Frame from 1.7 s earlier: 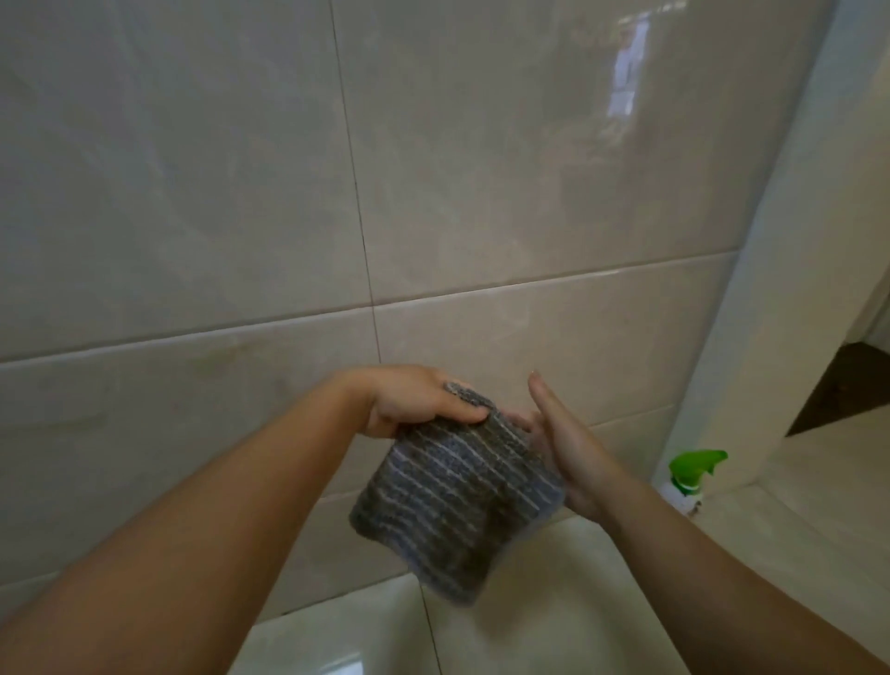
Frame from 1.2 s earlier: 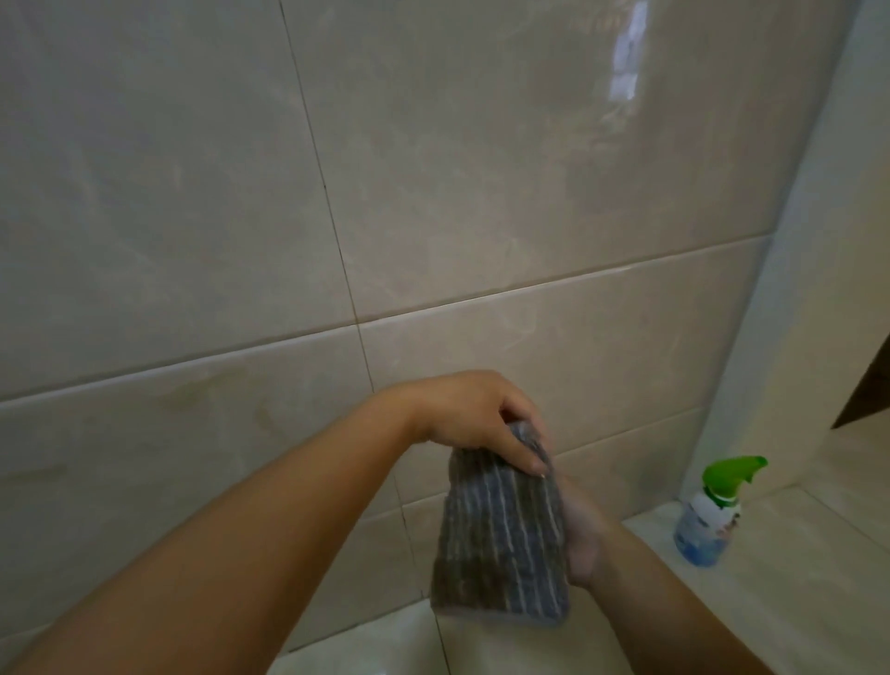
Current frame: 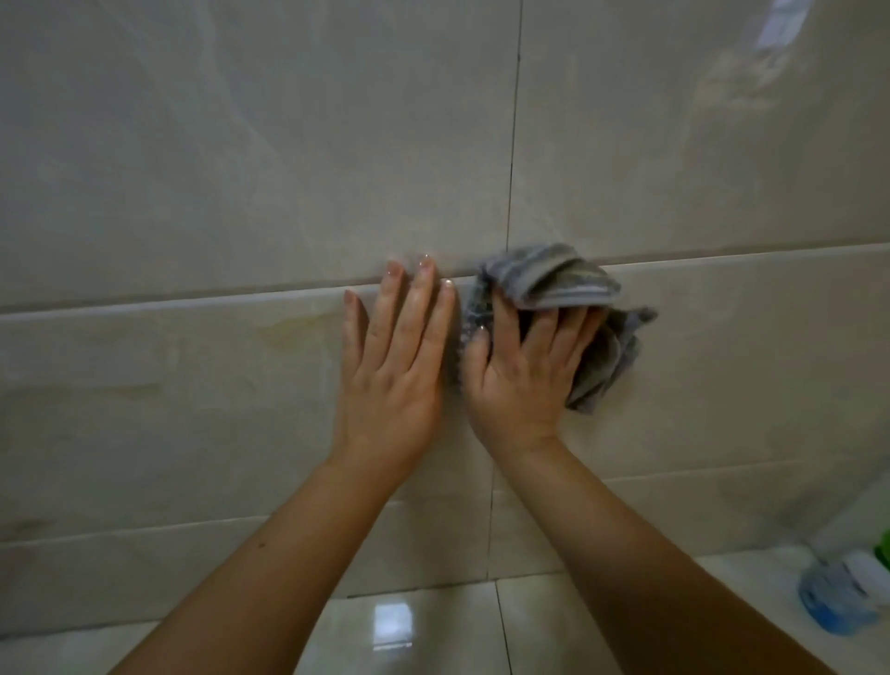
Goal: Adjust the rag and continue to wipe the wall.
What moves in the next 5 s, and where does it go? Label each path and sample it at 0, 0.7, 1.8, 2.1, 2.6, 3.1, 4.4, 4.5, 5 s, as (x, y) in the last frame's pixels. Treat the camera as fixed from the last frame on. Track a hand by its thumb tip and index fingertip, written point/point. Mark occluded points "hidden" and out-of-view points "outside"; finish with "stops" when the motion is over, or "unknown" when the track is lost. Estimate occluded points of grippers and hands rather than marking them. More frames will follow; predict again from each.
gray striped rag: (552, 312) (640, 332) (496, 291) (440, 286) (390, 291) (273, 295) outside outside outside
left hand: (426, 342)/(431, 277) (475, 350)/(486, 284) (324, 380)/(320, 306) (233, 377)/(207, 305) (132, 405)/(104, 316) (77, 455)/(32, 386) outside outside outside
right hand: (483, 337)/(499, 293) (575, 334)/(606, 291) (423, 321)/(440, 266) (384, 311)/(388, 253) (325, 325)/(326, 273) (218, 326)/(213, 282) outside outside outside

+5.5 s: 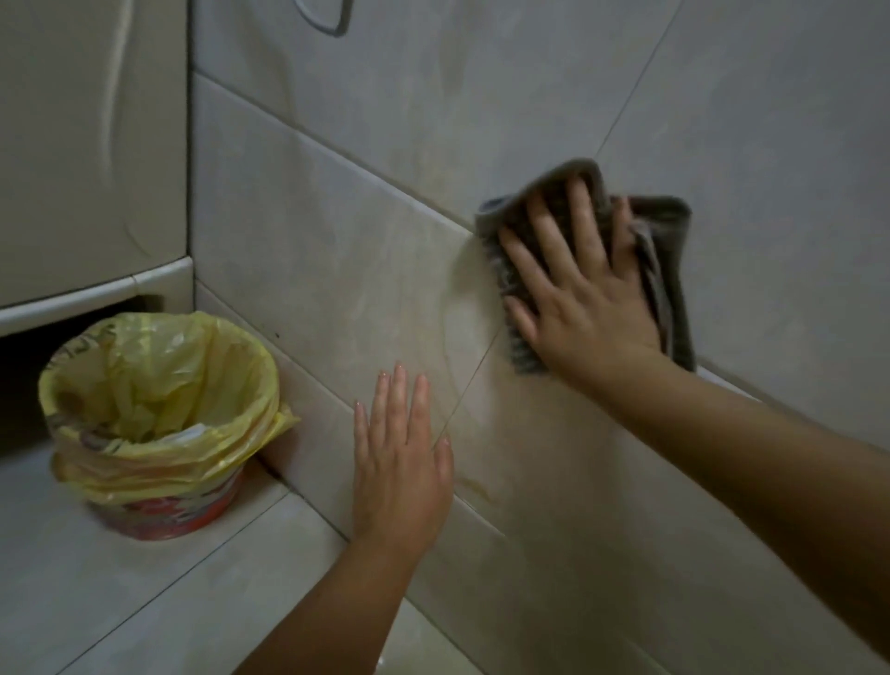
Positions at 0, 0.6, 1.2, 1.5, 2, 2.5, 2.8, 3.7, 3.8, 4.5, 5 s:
gray striped rag: (587, 264) (501, 153) (458, 210) (414, 404) (369, 306) (432, 372) (412, 406) (573, 525) (630, 481) (653, 507) (772, 580)
left hand: (437, 437)/(413, 377) (408, 415)/(387, 359) (349, 417)/(324, 364) (327, 427)/(303, 374) (322, 433)/(306, 378) (344, 434)/(331, 387) (358, 448)/(348, 399) (432, 470)/(419, 409) (442, 479)/(430, 418) (479, 494)/(470, 430) (522, 525)/(512, 458)
right hand: (518, 285)/(523, 216) (436, 182)/(438, 107) (403, 235)/(397, 173) (407, 438)/(376, 399) (333, 325)/(315, 282) (404, 372)/(385, 329) (385, 431)/(359, 388) (557, 526)/(533, 474) (579, 478)/(575, 428) (600, 504)/(599, 456) (696, 549)/(723, 513)

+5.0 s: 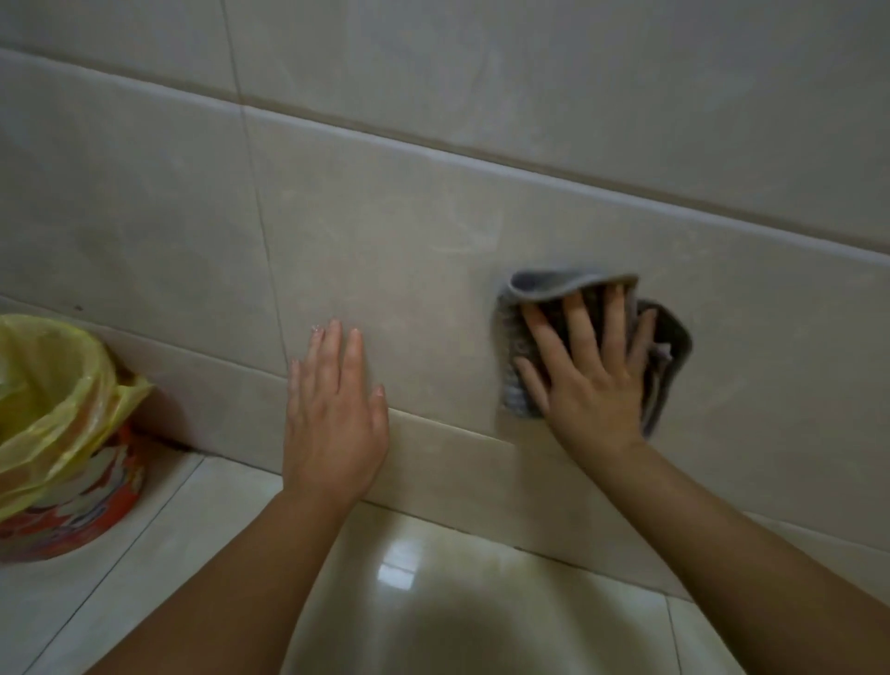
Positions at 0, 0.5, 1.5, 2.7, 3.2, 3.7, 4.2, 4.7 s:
gray striped rag: (590, 342) (650, 416) (622, 440) (857, 357) outside (807, 460) (621, 423) (493, 409)
left hand: (372, 388)/(348, 331) (422, 397)/(399, 340) (444, 389)/(410, 330) (588, 433)/(588, 364) (618, 443)/(625, 373) (488, 418)/(489, 352) (415, 426)/(411, 363) (427, 430)/(428, 362)
right hand: (530, 344)/(539, 301) (594, 400)/(602, 364) (587, 438)/(585, 405) (780, 355)/(842, 316) outside (773, 439)/(839, 421) (567, 419)/(586, 384) (482, 427)/(452, 390)

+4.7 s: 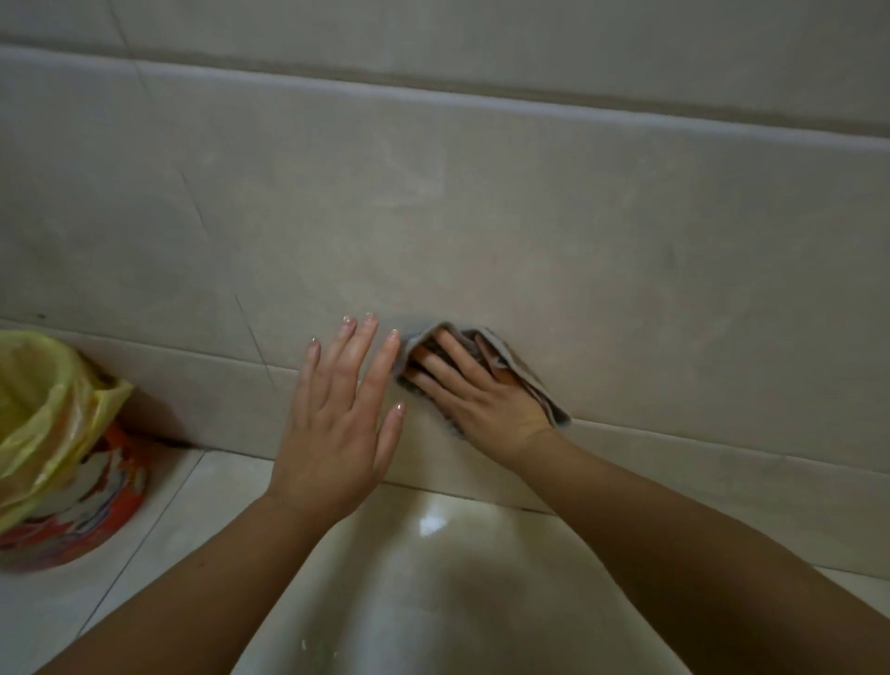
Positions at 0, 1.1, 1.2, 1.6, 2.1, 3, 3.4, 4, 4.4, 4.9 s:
gray striped rag: (476, 373) outside outside outside outside outside outside outside outside outside
left hand: (401, 401)/(391, 330) (737, 500)/(787, 412) (751, 491)/(798, 404) (775, 442)/(817, 368) (786, 407)/(828, 333) outside outside outside outside outside
right hand: (466, 393)/(429, 358) (841, 340)/outside (852, 356)/outside outside outside outside outside outside outside outside

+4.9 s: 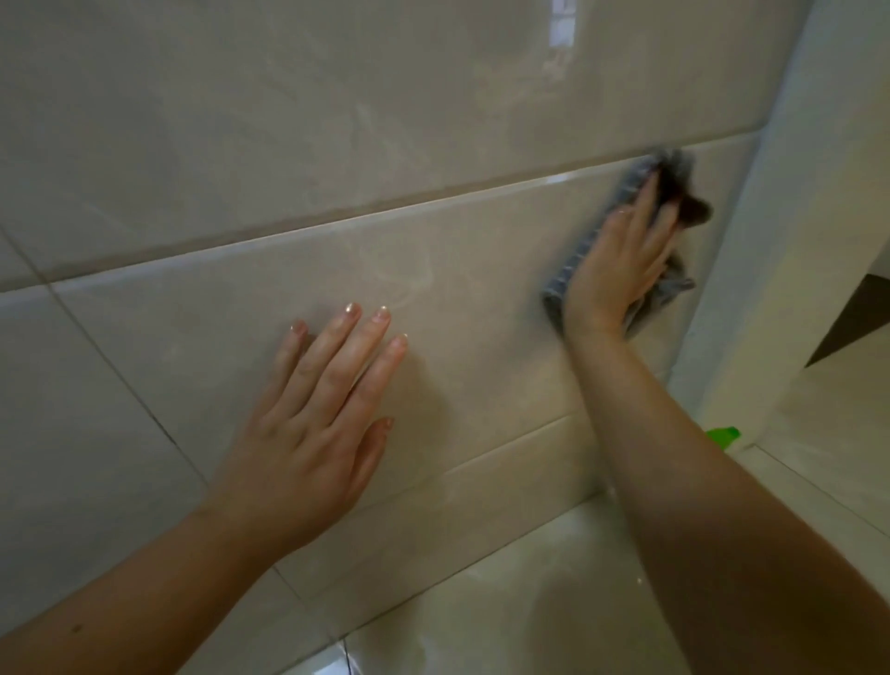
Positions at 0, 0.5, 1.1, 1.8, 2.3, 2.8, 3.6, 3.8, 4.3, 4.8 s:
gray striped rag: (629, 248) (558, 418) (337, 497) (535, 461) (599, 408) (643, 389) (606, 418) (625, 431) (585, 455) (536, 485)
left hand: (377, 406)/(385, 329) (253, 499)/(272, 432) (105, 645)/(115, 562) (356, 554)/(361, 486) (454, 510)/(470, 451) (499, 477)/(521, 421) (498, 491)/(521, 439) (493, 490)/(519, 438) (471, 509)/(500, 459) (424, 517)/(457, 468)
right hand: (627, 219)/(651, 195) (546, 406)/(584, 383) (289, 487)/(332, 447) (540, 446)/(562, 435) (607, 400)/(627, 386) (646, 369)/(669, 353) (607, 404)/(631, 391) (640, 417)/(659, 410) unknown

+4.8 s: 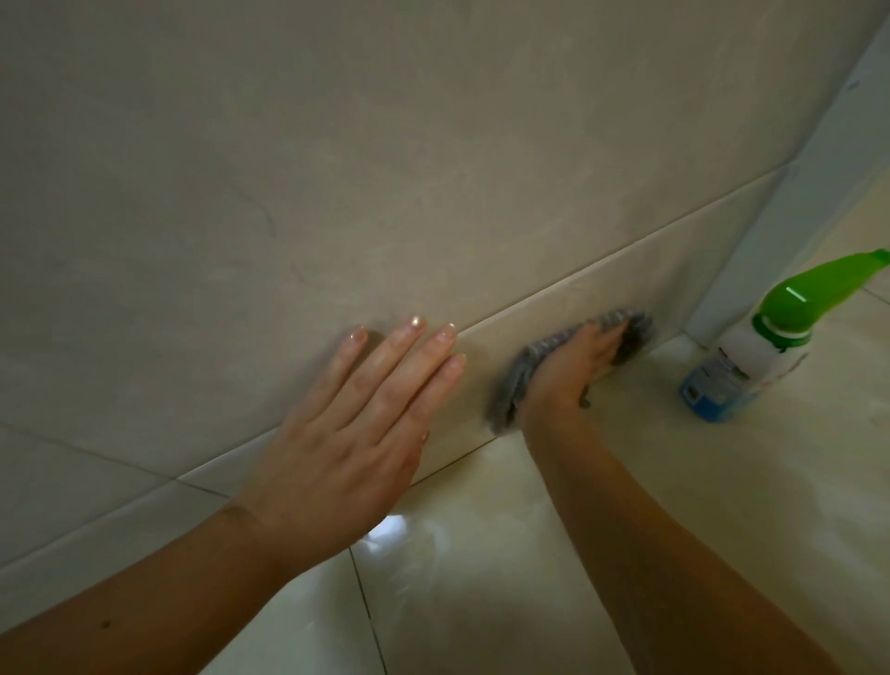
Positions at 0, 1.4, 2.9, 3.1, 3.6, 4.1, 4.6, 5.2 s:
gray striped rag: (565, 356) (453, 398) (280, 428) (362, 495) (489, 410) (578, 360) (416, 444) (177, 515)
left hand: (404, 413)/(444, 343) (146, 548)/(82, 469) (123, 579)/(28, 525) (135, 581)/(37, 530) (195, 577)/(118, 523) (246, 564)/(181, 503) (113, 664)/(33, 591) outside
right hand: (588, 328)/(627, 316) (431, 395)/(466, 355) (251, 489)/(185, 487) (355, 515)/(303, 519) (479, 434)/(445, 431) (554, 379)/(582, 362) (433, 428)/(409, 413) (181, 472)/(163, 486)

